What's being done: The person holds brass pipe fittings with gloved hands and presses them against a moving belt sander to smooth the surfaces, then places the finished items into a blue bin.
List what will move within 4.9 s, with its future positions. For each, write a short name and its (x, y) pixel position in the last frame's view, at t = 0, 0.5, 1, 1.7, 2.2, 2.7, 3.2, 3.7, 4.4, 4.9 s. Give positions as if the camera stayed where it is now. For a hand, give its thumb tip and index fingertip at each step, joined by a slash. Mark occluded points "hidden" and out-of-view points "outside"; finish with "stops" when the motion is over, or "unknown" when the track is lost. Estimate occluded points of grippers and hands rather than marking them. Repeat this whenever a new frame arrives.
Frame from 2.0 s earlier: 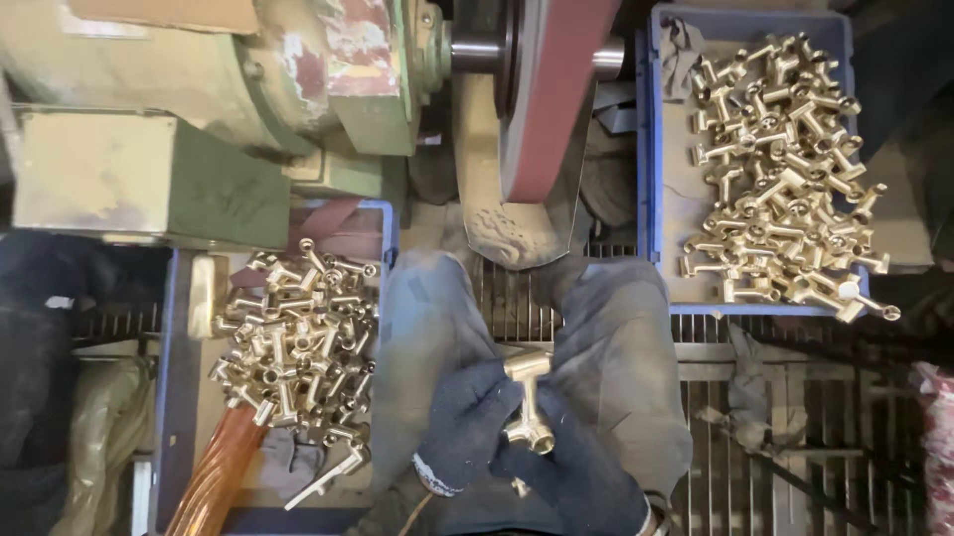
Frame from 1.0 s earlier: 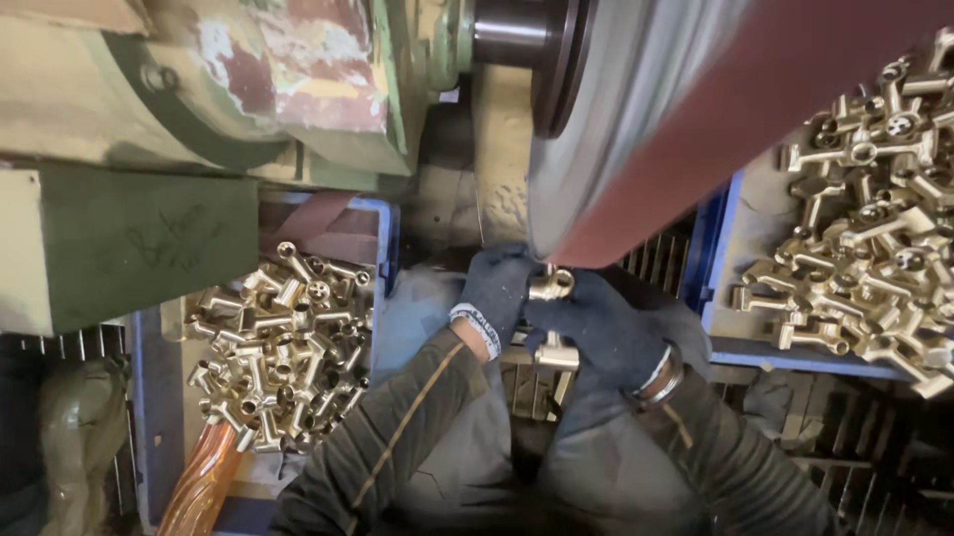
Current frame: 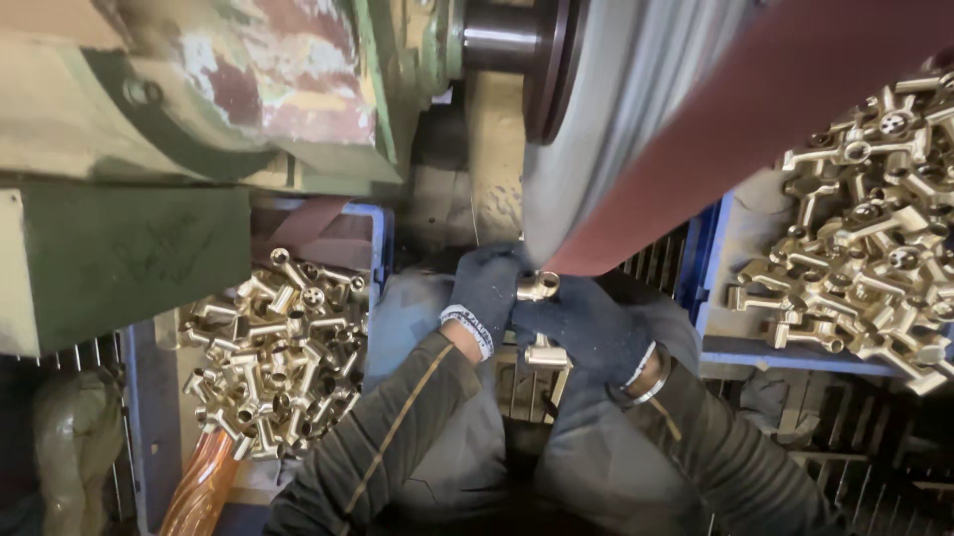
brass pipe fitting: (540, 289) (556, 438) (610, 309) (566, 445) (546, 340) (554, 352) (538, 344) (540, 336) (601, 295) (598, 335)
left hand: (520, 260)/(534, 256) (551, 434)/(561, 387) (566, 303)/(578, 284) (554, 472)/(545, 428) (535, 287)/(543, 289) (535, 282)/(541, 289) (527, 288)/(532, 304) (524, 289)/(540, 283) (560, 300)/(567, 284) (549, 347)/(565, 329)
right hand: (518, 314)/(511, 308) (522, 446)/(546, 380) (608, 320)/(602, 270) (558, 466)/(579, 396) (523, 369)/(510, 316) (525, 380)/(524, 342) (512, 372)/(504, 316) (514, 368)/(520, 339) (607, 308)/(607, 263) (603, 358)/(598, 287)

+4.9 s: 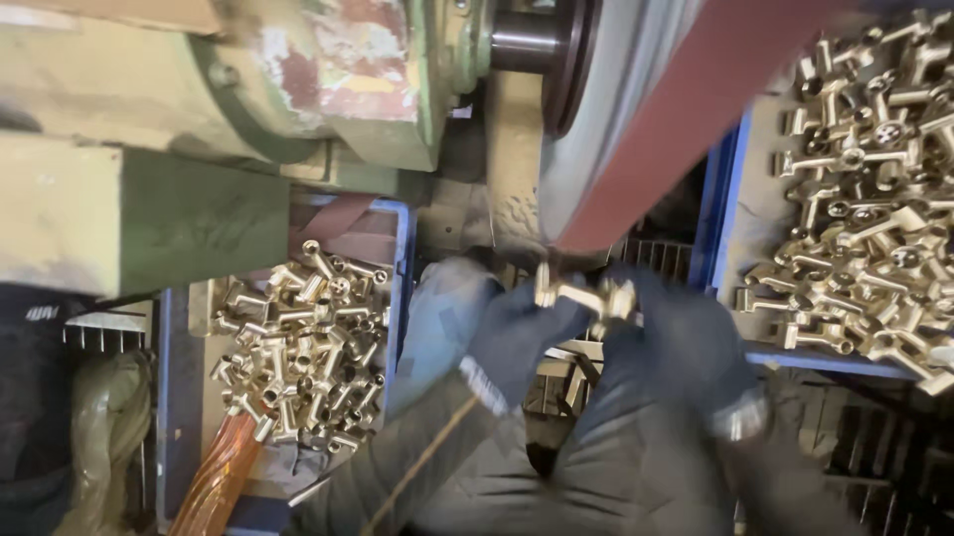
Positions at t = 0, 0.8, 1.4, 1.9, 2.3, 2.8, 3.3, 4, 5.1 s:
brass pipe fitting: (614, 302) outside outside (242, 433) hidden hidden hidden hidden hidden
left hand: (568, 315)/(583, 301) outside outside/(414, 525) (255, 435)/(232, 415) outside outside (522, 420)/(537, 395) (527, 384)/(568, 390) (585, 502)/(609, 446)
right hand: (619, 323)/(614, 255) outside outside outside/(497, 497) outside/(518, 496) outside (766, 378)/(768, 369) (741, 305)/(740, 314) outside

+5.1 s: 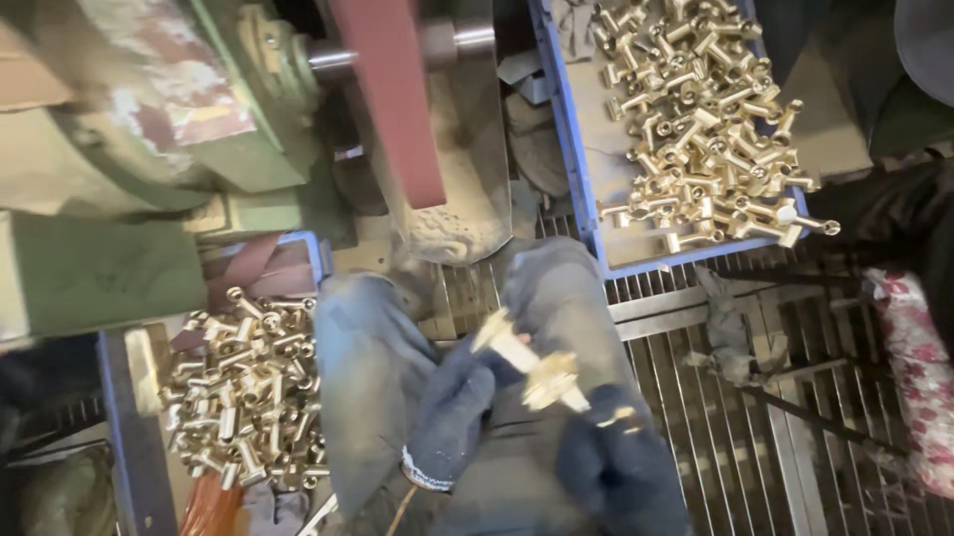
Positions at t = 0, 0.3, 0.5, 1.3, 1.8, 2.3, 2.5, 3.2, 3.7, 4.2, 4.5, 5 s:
brass pipe fitting: (552, 380) (466, 431) (458, 372) (445, 252) (449, 266) (439, 251) (436, 237) (482, 272) (481, 215) (451, 295) (444, 268) (444, 246)
left hand: (477, 375)/(494, 333) (435, 432)/(440, 398) (425, 370)/(429, 335) (429, 229)/(439, 232) (423, 245)/(429, 228) (425, 229)/(436, 232) (425, 233)/(431, 228) (451, 279)/(458, 258) (448, 222)/(455, 217) (429, 273)/(431, 254) (427, 233)/(436, 228) (430, 230)/(437, 228)
right hand: (615, 413)/(582, 413) (482, 462)/(468, 390) (455, 425)/(443, 398) (426, 268)/(420, 255) (440, 304)/(437, 278) (421, 265)/(413, 252) (422, 236)/(415, 238) (465, 295)/(474, 238) (481, 223)/(476, 213) (446, 330)/(437, 281) (421, 292)/(412, 260) (427, 264)/(424, 257)

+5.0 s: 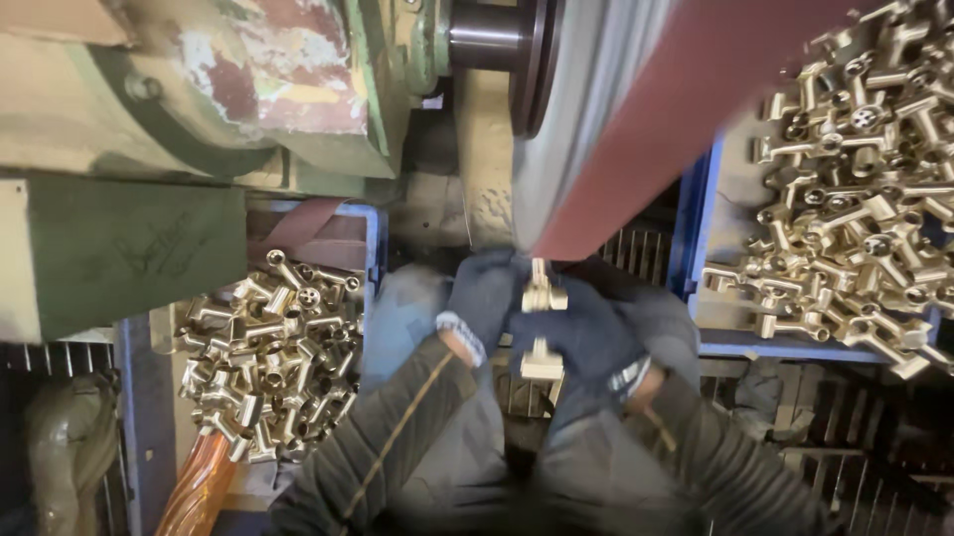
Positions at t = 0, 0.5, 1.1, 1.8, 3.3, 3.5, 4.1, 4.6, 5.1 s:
brass pipe fitting: (543, 299) (533, 339) (533, 340) (593, 275) (539, 335) (537, 315) (537, 339) (532, 294) (557, 386)
left hand: (527, 268)/(535, 266) (521, 284)/(527, 287) (523, 293)/(534, 292) (545, 279)/(559, 275) (532, 289)/(534, 282) (526, 271)/(533, 276) (525, 311)/(533, 290) (516, 257)/(525, 258) (532, 374)/(542, 337)
right hand: (523, 327)/(517, 310) (506, 360)/(500, 327) (511, 359)/(509, 341) (587, 282)/(583, 237) (514, 355)/(502, 297) (519, 344)/(506, 310) (513, 357)/(511, 327) (506, 320)/(497, 302) (523, 407)/(538, 344)

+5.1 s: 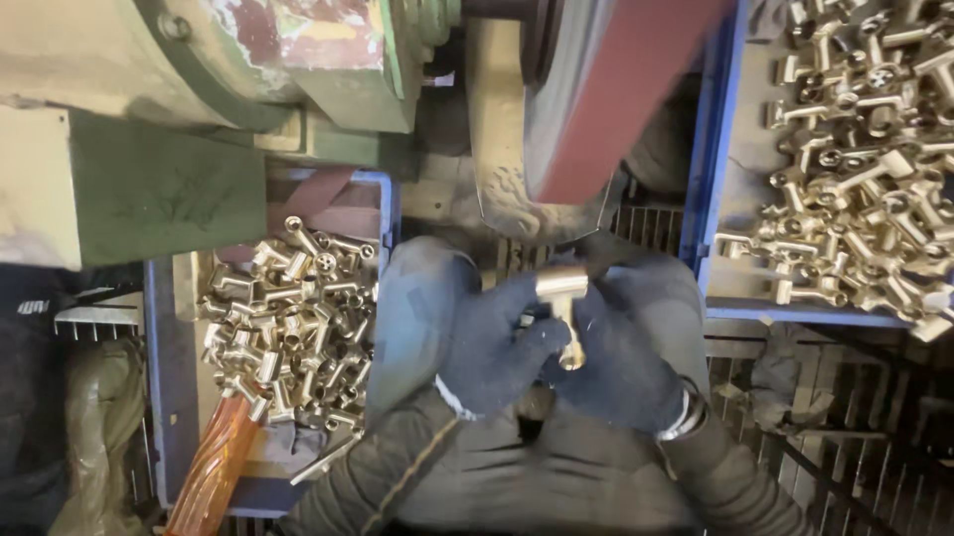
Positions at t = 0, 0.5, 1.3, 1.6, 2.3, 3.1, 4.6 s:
brass pipe fitting: (568, 331) (605, 267) (563, 345) (547, 302) (557, 304) (543, 243) (567, 532)
left hand: (543, 315)/(553, 281) (570, 265)/(579, 254) (557, 346)/(552, 316) (543, 250)/(543, 248) (531, 238)/(544, 232) (526, 225)/(538, 224) outside/(560, 504)
right hand: (535, 355)/(550, 294) (607, 282)/(602, 222) (571, 379)/(570, 296) (532, 322)/(522, 262) (524, 324)/(527, 270) (526, 272)/(518, 269) (561, 509)/(577, 462)

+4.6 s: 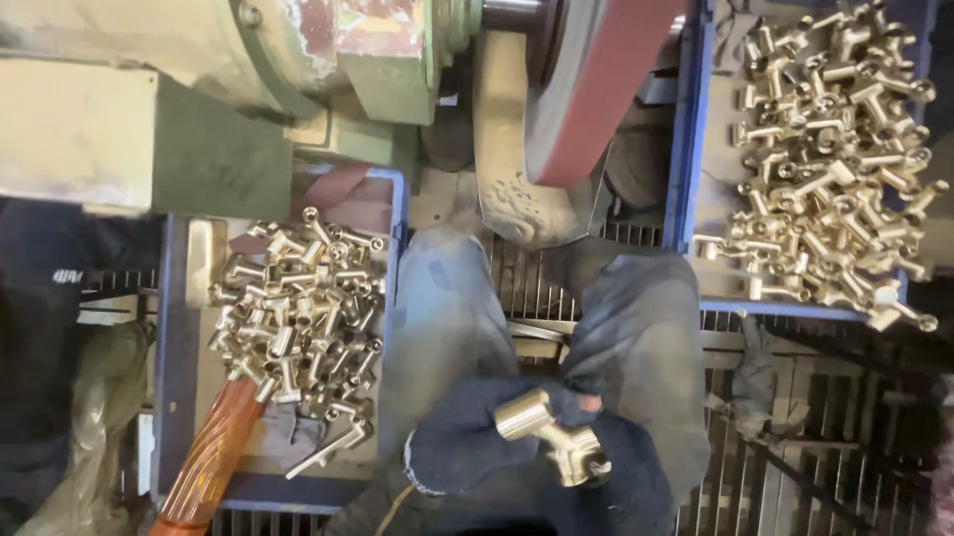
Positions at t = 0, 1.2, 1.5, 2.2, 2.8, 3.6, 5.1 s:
brass pipe fitting: (572, 450) (446, 440) (270, 350) hidden hidden hidden hidden
left hand: (534, 440)/(570, 407) (381, 425)/(400, 396) (281, 353)/(265, 326) (499, 514)/(530, 449) (555, 456)/(570, 413) (525, 401)/(538, 368) outside
right hand: (564, 448)/(577, 404) outside/(575, 455) (502, 499)/(500, 442) (536, 436)/(522, 437) (629, 440)/(625, 446) (615, 379)/(609, 378) unknown

